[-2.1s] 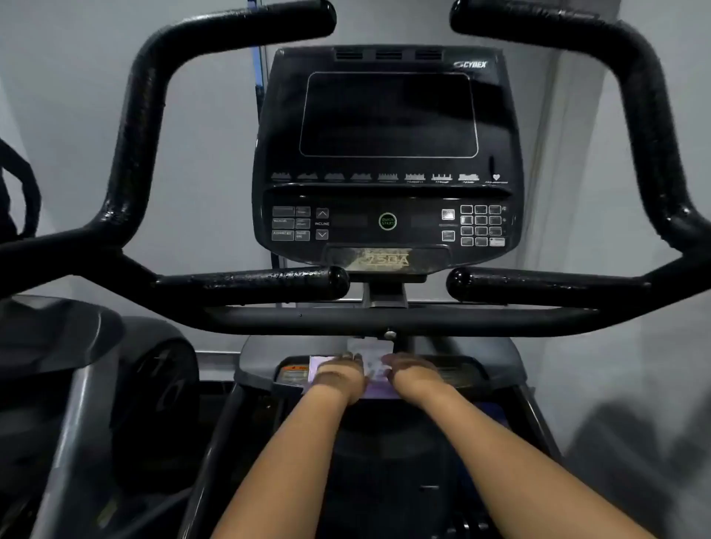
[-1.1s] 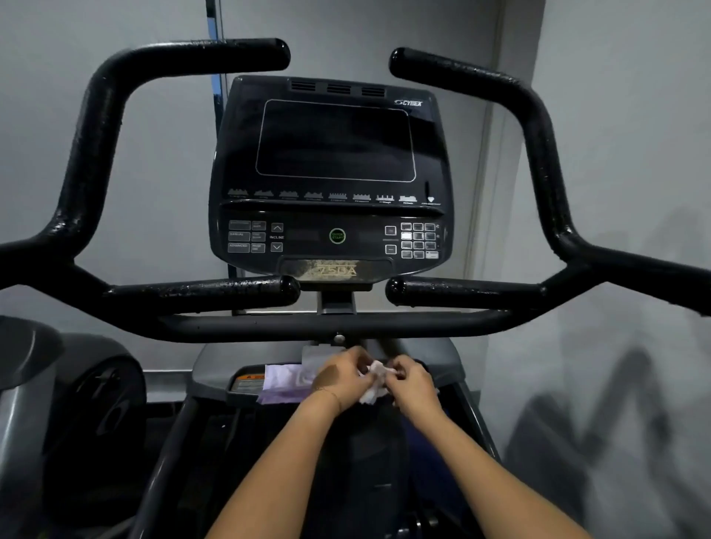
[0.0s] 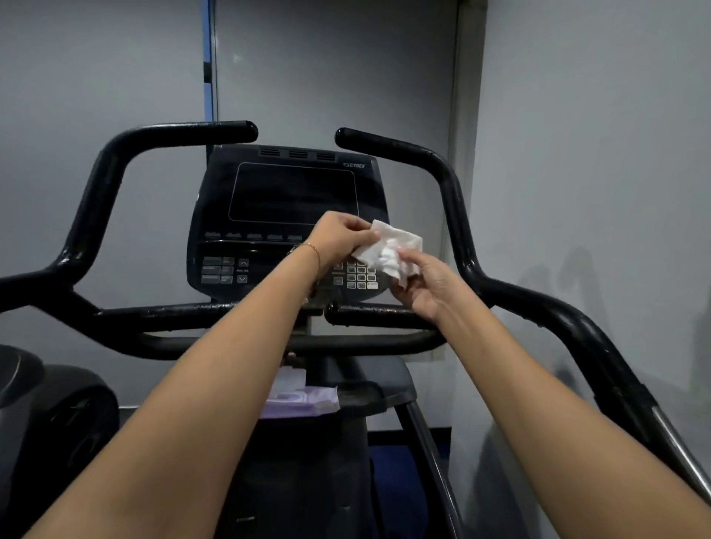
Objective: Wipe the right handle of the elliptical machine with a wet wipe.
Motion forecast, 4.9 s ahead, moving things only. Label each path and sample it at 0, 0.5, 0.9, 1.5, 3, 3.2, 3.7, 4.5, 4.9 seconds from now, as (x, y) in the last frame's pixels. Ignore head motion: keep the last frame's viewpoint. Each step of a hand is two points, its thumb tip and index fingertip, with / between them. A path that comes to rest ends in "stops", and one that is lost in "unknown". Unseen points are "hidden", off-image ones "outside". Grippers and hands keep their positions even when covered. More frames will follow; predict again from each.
white wet wipe: (390, 249) (368, 190) (381, 111) (362, 135) (387, 139) (395, 143) (408, 142) (407, 147) (399, 162)
left hand: (378, 235)/(378, 234) (344, 177)/(349, 175) (332, 149)/(345, 125) (325, 148)/(345, 124) (330, 146)/(347, 124) stops
right hand: (391, 253)/(390, 254) (370, 192)/(368, 190) (393, 122)/(382, 109) (374, 149)/(369, 122) (387, 150)/(386, 123) (397, 157)/(395, 128) (406, 154)/(405, 130) (408, 159)/(401, 138) (401, 167)/(401, 151)

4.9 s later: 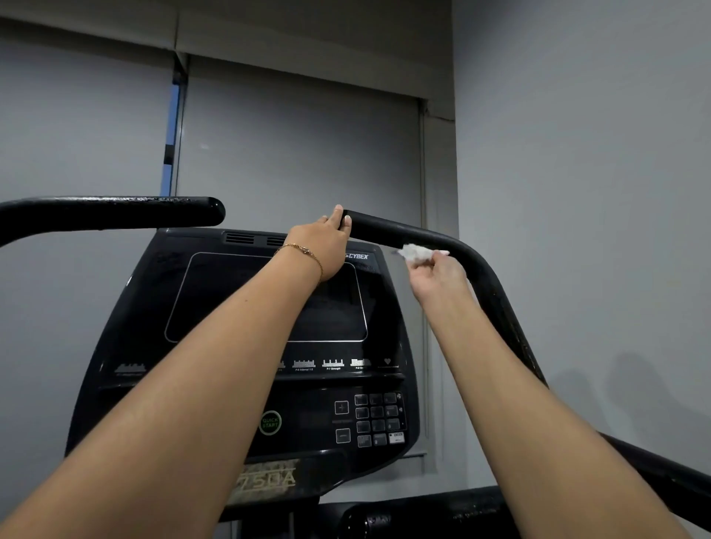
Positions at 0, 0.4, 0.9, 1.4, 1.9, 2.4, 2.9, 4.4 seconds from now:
white wet wipe: (419, 253) (393, 250) (372, 248) (404, 245) (389, 225) (412, 229) (461, 249) (485, 282)
left hand: (329, 234)/(350, 207) (327, 234)/(349, 207) (323, 235)/(349, 207) (322, 235)/(350, 205) (326, 235)/(350, 206) (373, 245)/(392, 210) (379, 247)/(392, 216) (377, 250)/(392, 217)
right hand: (422, 261)/(420, 241) (398, 251)/(399, 238) (376, 253)/(379, 245) (419, 245)/(407, 235) (400, 239)/(386, 207) (425, 249)/(413, 213) (475, 272)/(469, 234) (502, 300)/(487, 267)

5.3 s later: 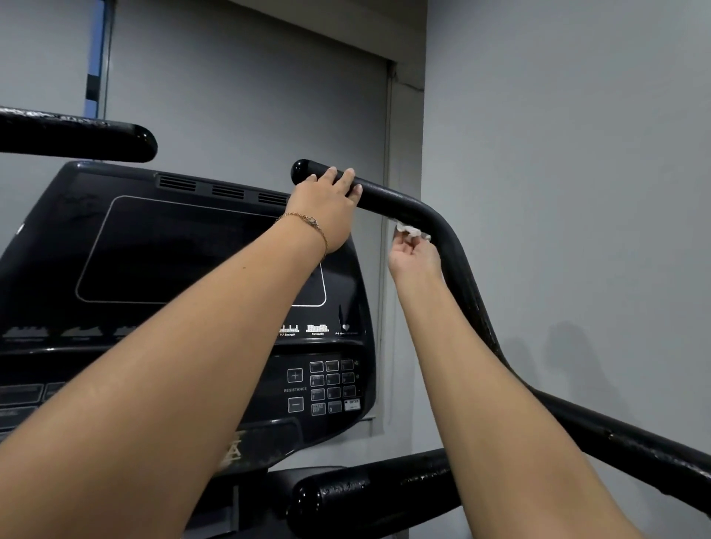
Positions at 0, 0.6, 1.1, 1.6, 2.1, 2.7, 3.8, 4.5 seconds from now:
white wet wipe: (412, 231) (454, 230) (458, 273) (458, 274) (445, 248) (459, 280) (504, 377) (495, 372)
left hand: (340, 205)/(361, 171) (339, 210)/(357, 174) (466, 441)/(453, 417) (463, 464)/(450, 428) (468, 465)/(451, 430) (467, 462)/(453, 419) (467, 469)/(456, 442) (470, 468)/(452, 437)
right hand: (413, 234)/(420, 227) (463, 229)/(457, 216) (456, 297)/(456, 267) (464, 303)/(457, 270) (452, 280)/(440, 256) (455, 310)/(463, 277) (541, 390)/(522, 378) (522, 365)/(523, 364)

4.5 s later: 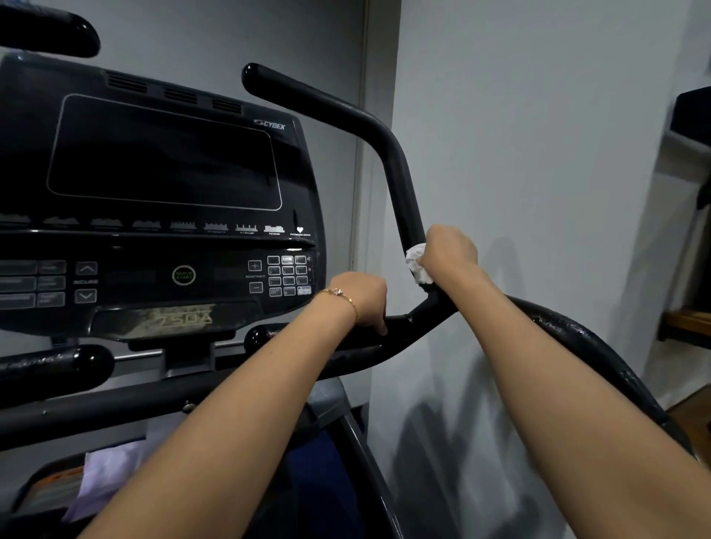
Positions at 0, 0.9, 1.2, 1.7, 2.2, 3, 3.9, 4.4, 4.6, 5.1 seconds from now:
white wet wipe: (418, 263) (408, 248) (411, 279) (417, 277) (423, 274) (449, 281) (479, 289) (487, 288) (489, 289) (539, 310)
left hand: (388, 329)/(381, 312) (389, 329)/(381, 313) (387, 330)/(380, 313) (387, 329)/(381, 315) (387, 328)/(381, 314) (375, 312)/(374, 307) (441, 301)/(430, 295) (440, 303)/(427, 295) (441, 304)/(428, 292) (462, 300)/(471, 284)
right hand: (440, 259)/(437, 256) (419, 241)/(413, 235) (416, 273)/(415, 267) (416, 275)/(416, 276) (429, 277)/(417, 286) (463, 287)/(464, 282) (486, 290)/(500, 295) (498, 290)/(496, 298) (498, 292)/(497, 301) (549, 317)/(533, 313)

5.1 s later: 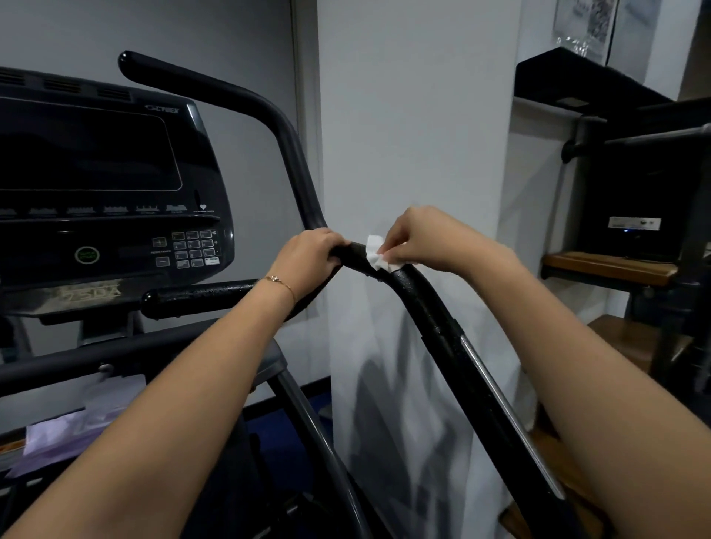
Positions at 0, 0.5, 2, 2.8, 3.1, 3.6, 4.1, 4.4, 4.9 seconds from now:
white wet wipe: (379, 253) (396, 256) (412, 282) (364, 253) (329, 279) (377, 286) (380, 287) (387, 289) (393, 297)
left hand: (337, 254)/(347, 240) (338, 250)/(347, 236) (319, 250)/(354, 240) (364, 238)/(371, 251) (327, 285)/(327, 283) (372, 293)/(372, 277) (375, 297)/(385, 283) (387, 294)/(405, 292) (390, 306)/(415, 312)
right hand: (384, 257)/(377, 256) (402, 251)/(390, 253) (431, 286)/(410, 285) (374, 252)/(369, 249) (401, 266)/(399, 258) (397, 267)/(401, 263) (397, 267)/(398, 261) (397, 265)/(394, 256) (397, 267)/(394, 255)

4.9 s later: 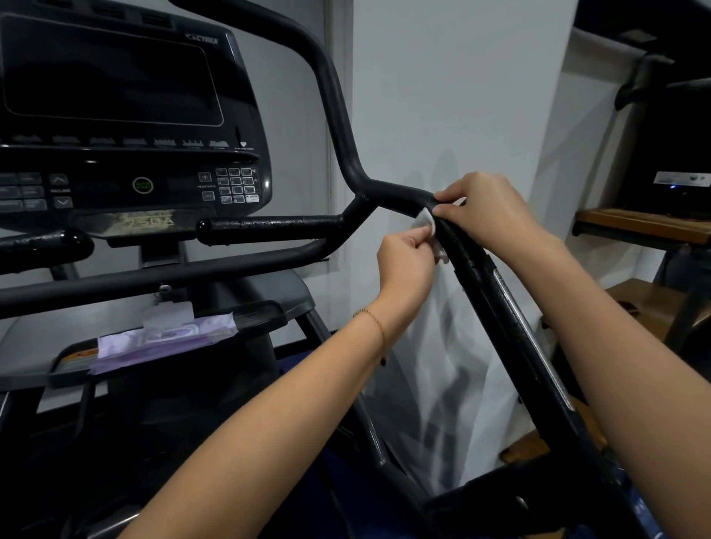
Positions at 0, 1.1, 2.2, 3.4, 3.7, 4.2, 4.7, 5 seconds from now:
white wet wipe: (430, 232) (453, 218) (450, 237) (465, 239) (432, 233) (458, 290) (471, 288) (484, 315)
left hand: (426, 242)/(450, 247) (412, 197)/(442, 191) (435, 202)/(441, 192) (435, 204)/(439, 197) (414, 234)/(427, 241) (450, 271)/(459, 277) (473, 292)/(503, 293) (502, 327)/(487, 306)
right hand: (436, 203)/(433, 193) (458, 222)/(453, 218) (482, 238)/(456, 243) (484, 239)/(462, 231) (445, 242)/(445, 231) (459, 228)/(443, 209) (455, 228)/(449, 229) (453, 229)/(454, 231)

